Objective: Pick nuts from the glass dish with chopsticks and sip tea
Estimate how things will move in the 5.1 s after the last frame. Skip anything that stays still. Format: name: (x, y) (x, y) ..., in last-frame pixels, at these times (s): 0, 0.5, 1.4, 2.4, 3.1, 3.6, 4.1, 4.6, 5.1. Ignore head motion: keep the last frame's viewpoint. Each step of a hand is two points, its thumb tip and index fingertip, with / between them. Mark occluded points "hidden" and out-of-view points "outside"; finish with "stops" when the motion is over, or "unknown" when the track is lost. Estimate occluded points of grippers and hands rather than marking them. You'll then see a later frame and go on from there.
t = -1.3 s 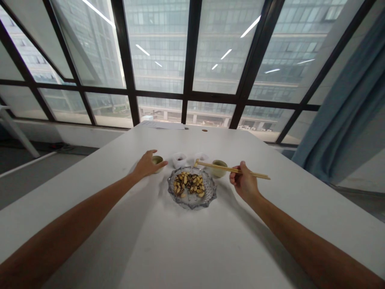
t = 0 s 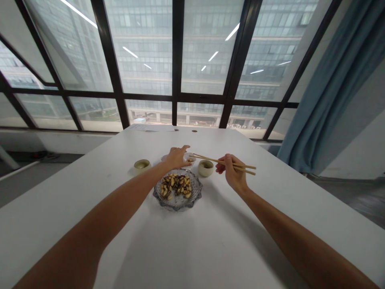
pair of wooden chopsticks: (225, 163) (205, 182) (208, 188) (207, 186) (209, 177) (211, 178) (210, 177) (219, 171) (244, 160)
left hand: (191, 165)/(190, 148) (173, 159)/(171, 152) (153, 164)/(146, 156) (153, 163)/(144, 157) (153, 163)/(144, 157) (155, 170)/(145, 160) (155, 172)/(148, 159) (153, 168)/(145, 161) (152, 166)/(145, 161)
right hand: (227, 154)/(219, 162) (194, 178)/(201, 189) (194, 186)/(204, 195) (197, 179)/(204, 194) (213, 163)/(210, 174) (216, 165)/(214, 176) (215, 165)/(211, 176) (225, 159)/(218, 170) (245, 148)/(238, 160)

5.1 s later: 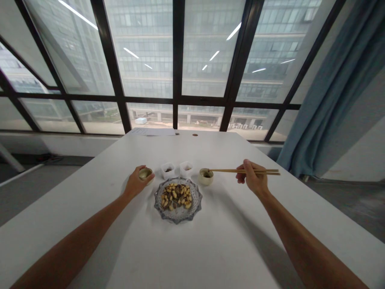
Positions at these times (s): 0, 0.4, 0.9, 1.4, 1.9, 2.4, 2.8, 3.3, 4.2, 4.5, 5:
pair of wooden chopsticks: (244, 171) (239, 173) (238, 172) (233, 180) (231, 182) (232, 182) (236, 178) (239, 172) (221, 186) (213, 192) (214, 186)
small dark seed: (209, 170) (208, 177) (207, 186) (205, 196) (205, 196) (205, 197) (204, 191) (210, 174) hidden hidden hidden
right hand: (245, 160)/(238, 170) (233, 163)/(230, 173) (233, 161)/(230, 171) (225, 170)/(228, 183) (224, 172)/(226, 183) (225, 171)/(227, 183) (232, 165)/(232, 178) (231, 162)/(231, 172) (204, 183)/(214, 190) (200, 189)/(208, 198) (215, 174)/(215, 184)

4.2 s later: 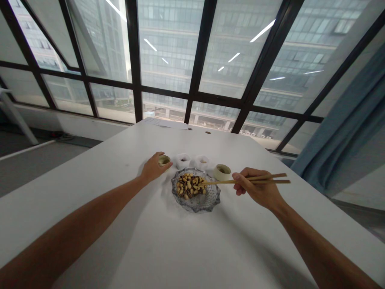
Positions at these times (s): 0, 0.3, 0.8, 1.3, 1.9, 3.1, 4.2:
pair of wooden chopsticks: (247, 181) (236, 187) (233, 182) (236, 188) (231, 210) (241, 186) (234, 172)
left hand: (171, 163)/(165, 154) (171, 163)/(164, 154) (171, 163)/(162, 153) (169, 169)/(161, 156) (169, 170)/(164, 154) (170, 160)/(161, 147) (204, 167)/(207, 153)
right hand: (229, 175)/(236, 185) (223, 181)/(227, 192) (236, 170)/(233, 181) (243, 178)/(237, 187) (232, 207)/(223, 209) (251, 176)/(240, 184) (230, 167)/(228, 174)

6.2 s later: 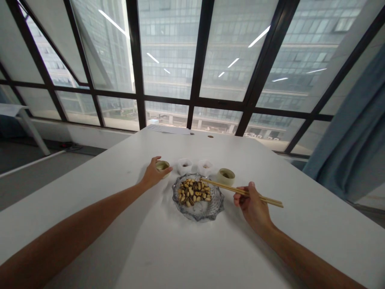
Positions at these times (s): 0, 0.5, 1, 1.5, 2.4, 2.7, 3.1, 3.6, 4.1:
pair of wooden chopsticks: (241, 192) (240, 194) (238, 194) (236, 224) (240, 210) (240, 197) (243, 196) (237, 184) (236, 182)
left hand: (171, 168)/(160, 158) (171, 175)/(163, 162) (171, 175)/(164, 163) (171, 175)/(164, 163) (169, 171)/(159, 162) (173, 167)/(164, 154) (187, 169)/(186, 155) (187, 171)/(191, 156) (187, 170)/(186, 156)
right hand: (250, 182)/(239, 190) (251, 183)/(238, 192) (241, 186)/(234, 191) (227, 227)/(220, 220) (238, 202)/(228, 209) (245, 187)/(236, 194) (249, 186)/(239, 193) (239, 173)/(228, 179) (229, 166)/(226, 183)

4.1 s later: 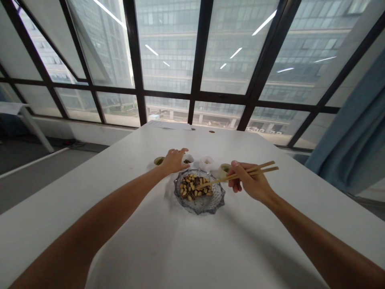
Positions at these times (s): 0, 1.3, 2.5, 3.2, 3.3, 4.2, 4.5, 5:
pair of wooden chopsticks: (237, 177) (237, 181) (240, 188) (237, 213) (237, 214) (247, 191) (246, 186) (242, 191)
left hand: (189, 165)/(188, 151) (169, 165)/(163, 156) (170, 166)/(159, 155) (171, 172)/(165, 157) (170, 172)/(166, 157) (169, 167)/(161, 158) (180, 163)/(174, 149) (187, 165)/(188, 150)
right hand: (231, 161)/(228, 178) (230, 168)/(226, 181) (248, 175)/(241, 187) (237, 218)/(226, 210) (238, 217)/(226, 209) (254, 181)/(240, 188) (255, 176)/(241, 183) (231, 184)/(231, 193)

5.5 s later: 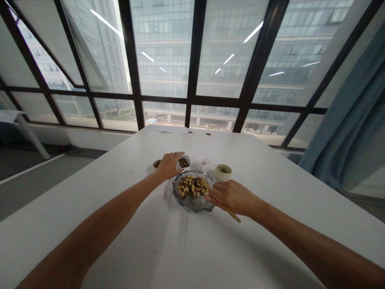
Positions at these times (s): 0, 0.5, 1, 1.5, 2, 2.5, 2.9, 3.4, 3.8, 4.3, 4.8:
pair of wooden chopsticks: (220, 204) (218, 188) (226, 179) (216, 163) (226, 181) (231, 180) (225, 183) (229, 179) (231, 187) stops
left hand: (183, 169)/(184, 155) (183, 169)/(185, 154) (184, 169)/(184, 154) (185, 169)/(184, 152) (180, 165)/(177, 156) (166, 165)/(158, 157) (168, 170)/(159, 159) (169, 172)/(160, 160) (169, 174)/(163, 160) (168, 174)/(163, 160) (168, 169)/(159, 161)
right hand: (205, 198)/(213, 198) (208, 183)/(214, 189) (215, 171)/(219, 184) (209, 155)/(207, 166) (217, 168)/(220, 183) (228, 168)/(224, 179) (217, 179)/(217, 187) (235, 167)/(230, 179) (238, 177)/(233, 187) stops

